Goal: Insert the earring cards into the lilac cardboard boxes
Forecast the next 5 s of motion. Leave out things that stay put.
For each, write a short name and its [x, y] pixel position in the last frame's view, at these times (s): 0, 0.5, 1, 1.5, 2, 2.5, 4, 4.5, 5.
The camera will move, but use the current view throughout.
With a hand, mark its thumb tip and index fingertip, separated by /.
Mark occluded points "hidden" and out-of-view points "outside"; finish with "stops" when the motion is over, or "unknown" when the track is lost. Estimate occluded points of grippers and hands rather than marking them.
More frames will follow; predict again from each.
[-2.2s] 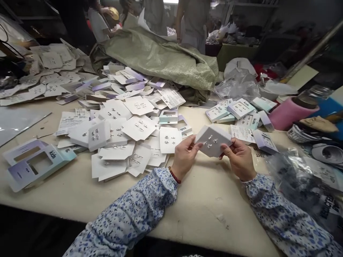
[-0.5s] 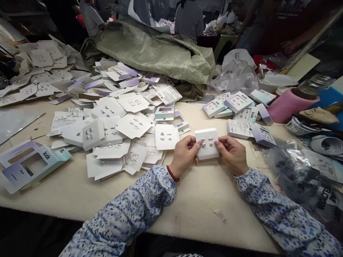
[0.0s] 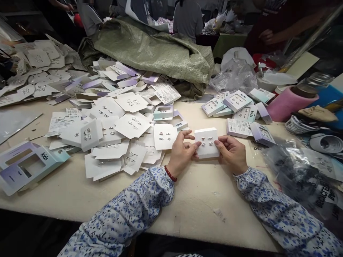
white earring card: [206, 143] [207, 145] [211, 142] [225, 132] [241, 124] [243, 127] [227, 145] [217, 145] [206, 145]
lilac cardboard window box: [179, 121] [179, 121] [179, 121] [177, 114] [210, 143] [216, 139] [221, 136] [215, 145] [205, 145]
left hand: [202, 141]/[193, 132] [203, 157]/[206, 134] [208, 153]/[206, 130] [186, 125]/[188, 123] [196, 153]/[208, 140] [205, 138]/[216, 139] [209, 139]/[213, 141] [210, 145]/[212, 145] [202, 140]/[196, 139]
right hand: [215, 140]/[215, 141] [214, 141]/[214, 144] [205, 150]/[215, 132] [222, 139]/[227, 126] [241, 130]/[243, 120] [243, 132]/[241, 121] [221, 151]/[228, 135] [214, 144]/[211, 146] [213, 140]/[213, 143]

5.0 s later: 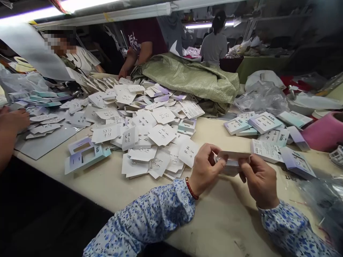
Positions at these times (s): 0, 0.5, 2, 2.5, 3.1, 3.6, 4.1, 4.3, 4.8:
lilac cardboard window box: [232, 163] [230, 161] [231, 166] [226, 166] [227, 166] [226, 167] [226, 168] [226, 166] [249, 153]
left hand: [227, 157]/[220, 155] [222, 157]/[226, 153] [223, 160]/[223, 162] [221, 158]/[218, 147] [226, 158]/[225, 155] [224, 158]/[227, 156] [224, 162]/[226, 163] [225, 164]/[225, 157] [217, 158]/[220, 148]
right hand: [238, 159]/[237, 163] [241, 160]/[240, 157] [240, 150]/[238, 165] [233, 156]/[229, 160] [240, 158]/[227, 158] [240, 162]/[234, 158] [237, 170]/[233, 163] [237, 167]/[233, 163] [255, 159]/[260, 151]

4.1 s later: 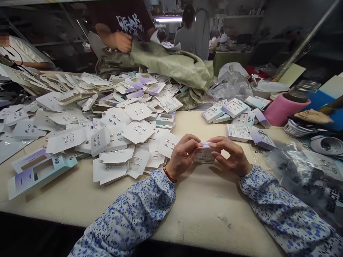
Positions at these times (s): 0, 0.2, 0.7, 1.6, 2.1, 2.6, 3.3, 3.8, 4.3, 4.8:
lilac cardboard window box: [205, 153] [206, 151] [224, 136] [250, 122] stops
white earring card: [169, 144] [169, 144] [169, 144] [196, 139] [204, 145] [208, 147] [206, 148] [214, 145] [226, 135] [224, 136]
lilac cardboard window box: [166, 120] [166, 120] [166, 120] [166, 120] [166, 120] [166, 120] [166, 120] [166, 120] [182, 127] [189, 143]
left hand: [201, 146]/[203, 148] [203, 149]/[202, 142] [195, 144]/[196, 134] [194, 139]/[186, 133] [197, 144]/[195, 155] [208, 163]/[196, 130] [201, 156]/[198, 142] [206, 153]/[198, 129] [174, 136]/[177, 119] [194, 154]/[195, 144]
right hand: [213, 152]/[209, 146] [214, 150]/[210, 146] [228, 139]/[230, 130] [211, 148]/[210, 143] [214, 144]/[214, 143] [215, 143]/[215, 152] [199, 157]/[209, 139] [208, 151]/[217, 132] [220, 141]/[229, 128] [220, 144]/[224, 127]

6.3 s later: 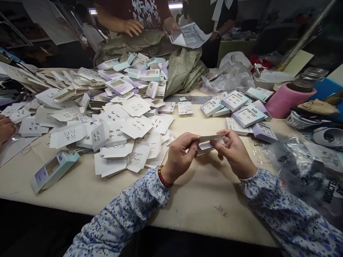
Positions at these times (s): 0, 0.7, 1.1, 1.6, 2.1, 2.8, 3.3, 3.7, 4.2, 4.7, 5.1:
white earring card: [206, 146] [205, 137] [207, 138] hidden hidden hidden hidden hidden hidden hidden hidden
lilac cardboard window box: [209, 143] [205, 141] [206, 140] [210, 145] [206, 147] [205, 146] [205, 146] [205, 148] [205, 149] [207, 142] [244, 91]
left hand: [198, 142]/[202, 142] [199, 133]/[190, 131] [200, 138]/[200, 137] [202, 144]/[203, 145] [205, 143]/[201, 132] [202, 137]/[203, 136] [202, 138]/[202, 136] [202, 140]/[204, 139] [201, 141]/[203, 141] [200, 146]/[198, 132] [199, 147]/[201, 137]
right hand: [211, 141]/[217, 136] [214, 136]/[220, 134] [214, 137]/[214, 137] [226, 128]/[219, 143] [212, 139]/[208, 138] [215, 138]/[211, 135] [214, 139]/[210, 136] [214, 143]/[209, 139] [215, 146]/[205, 138] [215, 148]/[213, 142] [239, 110]/[246, 89]

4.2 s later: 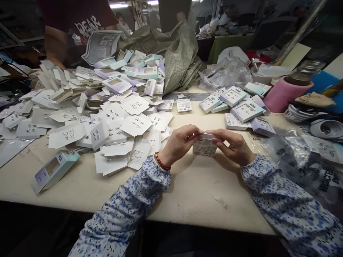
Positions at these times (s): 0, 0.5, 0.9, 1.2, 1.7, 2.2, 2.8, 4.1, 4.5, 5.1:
lilac cardboard window box: [205, 145] [207, 138] [242, 85] [236, 86] stops
lilac cardboard window box: [184, 105] [184, 105] [184, 105] [184, 105] [186, 107] [206, 160] stops
white earring card: [161, 121] [161, 121] [161, 121] [161, 121] [161, 121] [161, 121] [163, 118] [206, 127] [202, 130] [206, 132]
left hand: [201, 136]/[203, 136] [200, 142]/[197, 128] [198, 143]/[201, 133] [206, 153]/[198, 157] [184, 132]/[183, 126] [180, 133]/[183, 124] [165, 128]/[160, 119] [193, 133]/[188, 129] [195, 134]/[192, 134] [204, 146]/[193, 118]
right hand: [214, 141]/[205, 133] [214, 143]/[212, 136] [237, 104]/[244, 83] [189, 114]/[189, 112] [206, 107]/[205, 108] [226, 126]/[224, 125] [218, 135]/[215, 136] [220, 132]/[224, 130] [213, 137]/[216, 134] [213, 136]/[213, 144]

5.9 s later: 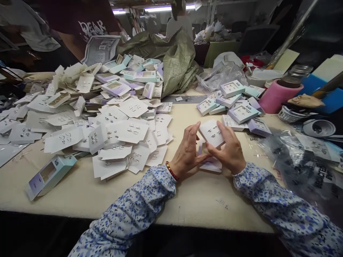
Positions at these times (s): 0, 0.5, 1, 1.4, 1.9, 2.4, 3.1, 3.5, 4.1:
lilac cardboard window box: [211, 162] [201, 134] [201, 133] [204, 134] [206, 140] [202, 142] [197, 142] [198, 140] [200, 143]
white earring card: [212, 133] [233, 122] [219, 144] [216, 143] [204, 143] [203, 138] hidden hidden hidden
left hand: [211, 154]/[202, 124] [193, 138]/[195, 137] [196, 141]/[202, 137] [202, 144]/[208, 142] [199, 141]/[200, 137] [196, 134]/[189, 131] [193, 131]/[186, 131] [195, 136]/[196, 135] [195, 139]/[199, 137]
right hand: [206, 142]/[216, 120] [236, 136]/[232, 113] [212, 147]/[216, 133] [206, 147]/[219, 129] [207, 140]/[206, 139] [210, 133]/[214, 130] [209, 136]/[213, 134] [210, 137]/[210, 132] [206, 142]/[207, 136]

